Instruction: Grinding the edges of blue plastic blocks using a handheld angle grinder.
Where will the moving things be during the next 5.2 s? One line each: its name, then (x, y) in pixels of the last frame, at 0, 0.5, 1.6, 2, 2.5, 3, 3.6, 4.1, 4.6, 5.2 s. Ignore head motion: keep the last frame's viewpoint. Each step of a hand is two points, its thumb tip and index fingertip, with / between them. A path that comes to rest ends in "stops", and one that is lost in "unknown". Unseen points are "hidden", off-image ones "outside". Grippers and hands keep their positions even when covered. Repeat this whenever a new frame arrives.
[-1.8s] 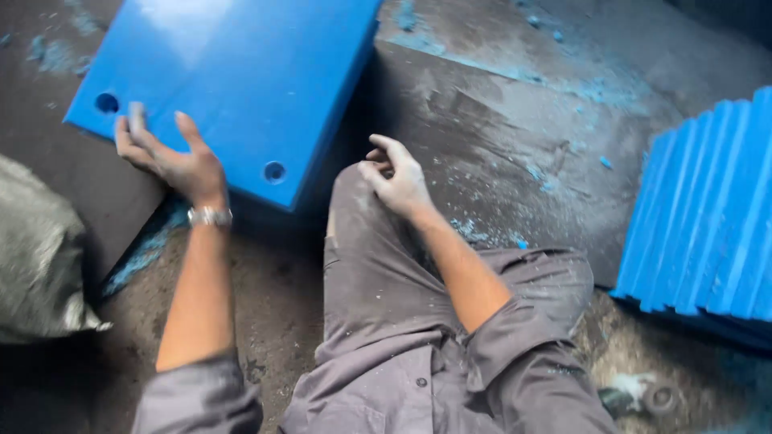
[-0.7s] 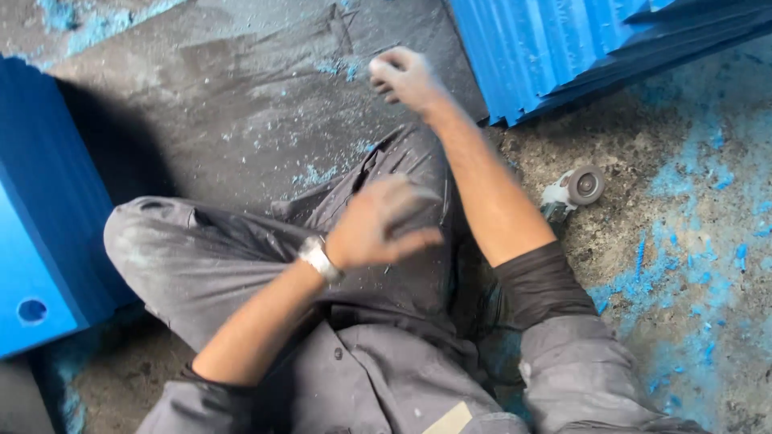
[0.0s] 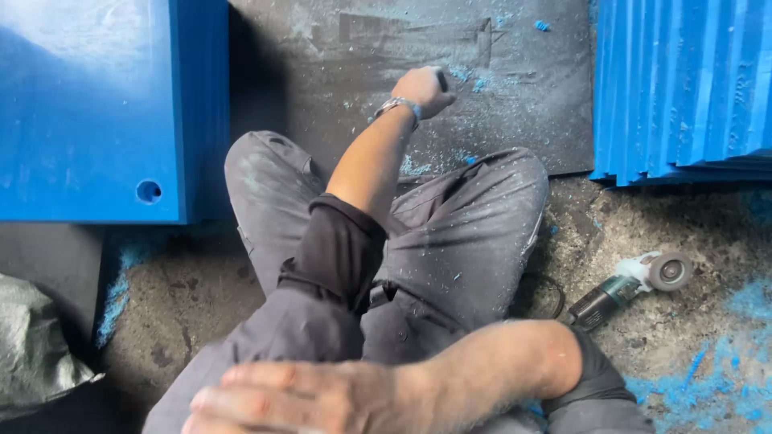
blue plastic block with corner holes: hidden hidden outside outside outside (540, 109) (416, 70) (400, 51) (421, 32) (477, 29)
handheld angle grinder: (621, 287) (621, 287) (621, 287) (621, 287) (621, 287) (621, 287) (621, 287) (621, 287) (621, 287) (642, 284)
left hand: (452, 103)/(442, 93) (450, 67)/(443, 72) (517, 230)/(512, 218) (593, 71)/(579, 71) outside (281, 77)/(297, 79) (287, 59)/(266, 79) (430, 68)/(401, 24) (459, 48)/(425, 5) (421, 46)/(395, 2)
right hand: (259, 417)/(209, 416) (354, 278)/(364, 263) outside outside unknown

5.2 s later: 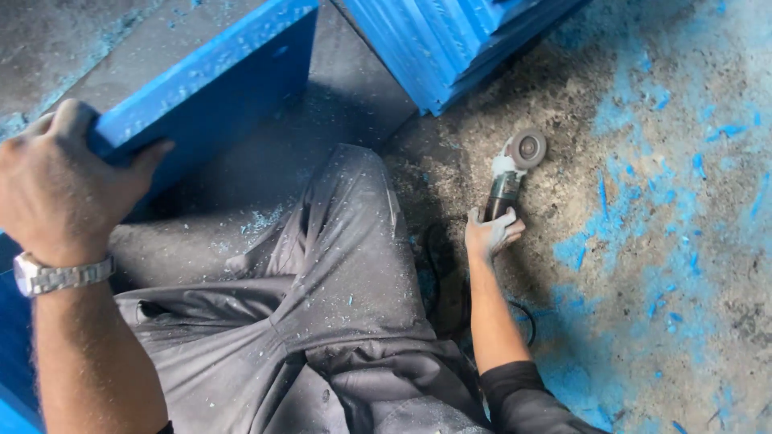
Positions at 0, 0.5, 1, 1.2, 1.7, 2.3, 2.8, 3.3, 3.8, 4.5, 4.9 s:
blue plastic block with corner holes: (193, 115) (147, 142) (138, 165) (150, 176) (158, 176) (154, 183) (148, 184) (154, 183) (146, 187) (138, 196) (130, 195)
handheld angle grinder: (507, 184) (507, 183) (460, 214) (426, 193) (400, 130) (350, 154) (366, 146) (399, 134) (347, 167) (254, 208) (317, 162)
left hand: (155, 161)/(88, 150) (151, 152)/(78, 148) (179, 158)/(112, 154) (193, 171)/(130, 171) (190, 179)/(138, 170) (190, 184)/(140, 164) (184, 188)/(144, 164) (189, 188)/(140, 162) (180, 186)/(141, 165) (102, 248)/(32, 267) (101, 243)/(34, 264)
right hand: (475, 209)/(513, 209) (482, 202)/(512, 205) (461, 258)/(445, 225) (435, 247)/(409, 181) (390, 163)/(402, 127) (352, 189)/(364, 148) (361, 178)/(374, 139) (388, 162)/(402, 138) (345, 200)/(357, 161) (276, 234)/(289, 191) (319, 187)/(336, 162)

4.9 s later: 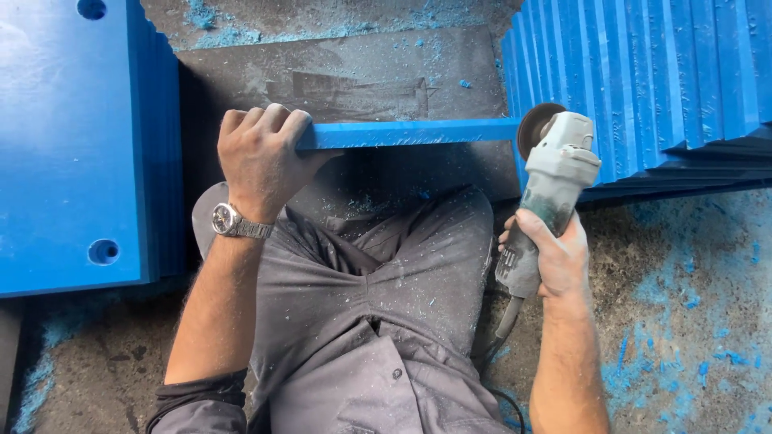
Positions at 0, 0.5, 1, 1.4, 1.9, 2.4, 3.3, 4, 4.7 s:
blue plastic block with corner holes: (392, 134) (396, 132) (384, 134) (388, 127) (382, 126) (381, 122) (389, 126) (393, 129) (390, 133)
handheld angle grinder: (546, 199) (527, 197) (429, 190) (454, 194) (452, 205) (361, 201) (328, 195) (288, 198) (278, 229)
left hand: (338, 149)/(298, 132) (333, 149)/(299, 125) (324, 153)/(284, 126) (300, 146)/(251, 115) (291, 145)/(245, 119) (282, 141)/(238, 115) (292, 148)/(248, 120) (285, 147)/(245, 118) (286, 153)/(245, 124)
right hand: (522, 214)/(531, 205) (500, 216)/(511, 203) (408, 222)/(424, 196) (444, 210)/(447, 192) (441, 217)/(443, 203) (349, 222)/(364, 203) (315, 221)/(333, 198) (281, 227)/(298, 194) (272, 257)/(283, 216)

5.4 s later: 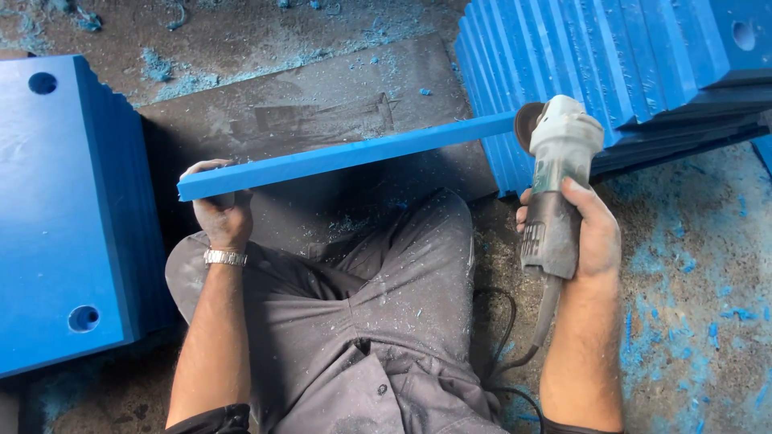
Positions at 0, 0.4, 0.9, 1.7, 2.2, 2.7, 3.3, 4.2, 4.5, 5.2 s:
blue plastic block with corner holes: (359, 152) (344, 155) (352, 123) (325, 114) (402, 43) (376, 132) (364, 144) (348, 139) (348, 140) (353, 135)
handheld angle grinder: (557, 187) (520, 207) (559, 251) (557, 291) (571, 292) (563, 262) (559, 206) (521, 201) (508, 203) (569, 203)
left hand: (252, 181)/(218, 167) (250, 180)/(216, 164) (252, 150)/(169, 123) (475, 75)/(471, 44) outside (294, 165)/(263, 131) (285, 182)/(255, 151) (284, 178)/(246, 149) (287, 179)/(244, 144) (286, 172)/(240, 143)
right hand: (572, 182)/(541, 182) (529, 217)/(506, 202) (569, 259)/(543, 246) (562, 297)/(539, 288) (576, 308)/(554, 287) (562, 289)/(547, 250) (550, 230)/(543, 200) (512, 230)/(507, 198) (491, 233)/(496, 197) (559, 227)/(554, 194)

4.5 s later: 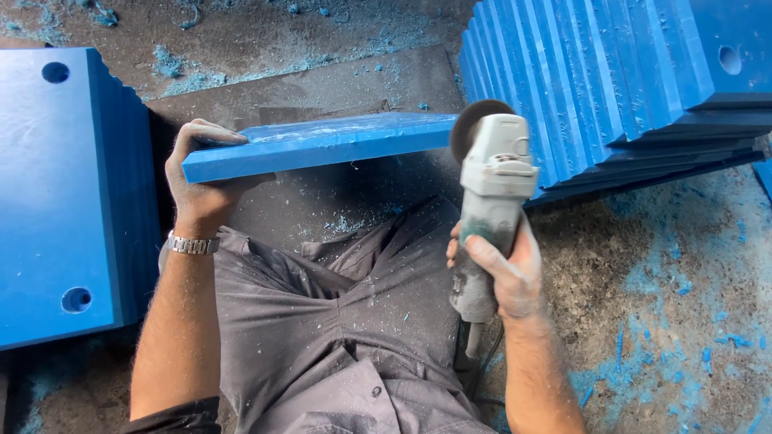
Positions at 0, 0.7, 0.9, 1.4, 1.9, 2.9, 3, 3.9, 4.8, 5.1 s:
blue plastic block with corner holes: (338, 142) (343, 138) (340, 139) (345, 139) (334, 141) (330, 144) (333, 145) (338, 149) (345, 148) (370, 109)
handheld angle grinder: (490, 211) (552, 214) (521, 211) (290, 227) (407, 223) (252, 238) (289, 242) (441, 248) (564, 242) (560, 295)
left hand: (275, 178)/(234, 141) (274, 170)/(230, 139) (272, 167)/(229, 137) (258, 162)/(224, 141) (263, 167)/(216, 140) (253, 169)/(214, 144) (257, 168)/(215, 144) (264, 175)/(219, 149) (271, 178)/(223, 152) (330, 113)/(290, 74)
right hand: (471, 240)/(479, 205) (539, 237)/(539, 205) (507, 234)/(510, 207) (283, 280)/(303, 207) (392, 250)/(407, 212) (241, 287)/(259, 232) (269, 295)/(287, 242) (439, 274)/(428, 242) (572, 255)/(545, 231) (571, 304)/(544, 284)

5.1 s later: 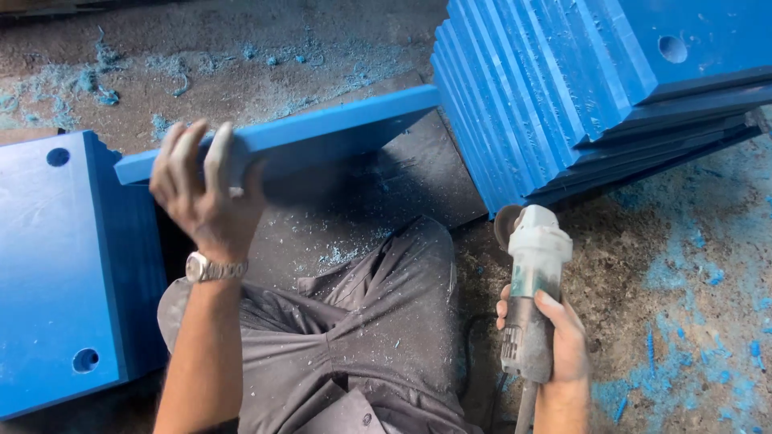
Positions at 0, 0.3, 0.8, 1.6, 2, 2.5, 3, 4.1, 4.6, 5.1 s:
blue plastic block with corner holes: (296, 142) (270, 137) (290, 114) (316, 173) (320, 179) (315, 183) (309, 186) (309, 183) (317, 188) (328, 190)
handheld angle grinder: (532, 287) (514, 297) (566, 321) (494, 232) (494, 184) (488, 184) (359, 216) (492, 192) (438, 210) (240, 276)
left hand: (263, 152)/(206, 127) (387, 107)/(374, 65) (346, 49)/(311, 13) (229, 215)/(191, 200) (224, 222)/(189, 209) (229, 225)/(192, 211) (227, 226)/(191, 210) (224, 225)/(190, 213) (242, 231)/(210, 215) (228, 226)/(211, 219)
right hand: (542, 294)/(517, 279) (519, 303)/(499, 293) (567, 328)/(551, 310) (482, 248)/(484, 229) (482, 195)/(486, 178) (475, 197)/(482, 176) (349, 250)/(362, 216) (480, 204)/(481, 189) (432, 213)/(430, 201) (229, 309)/(245, 266)

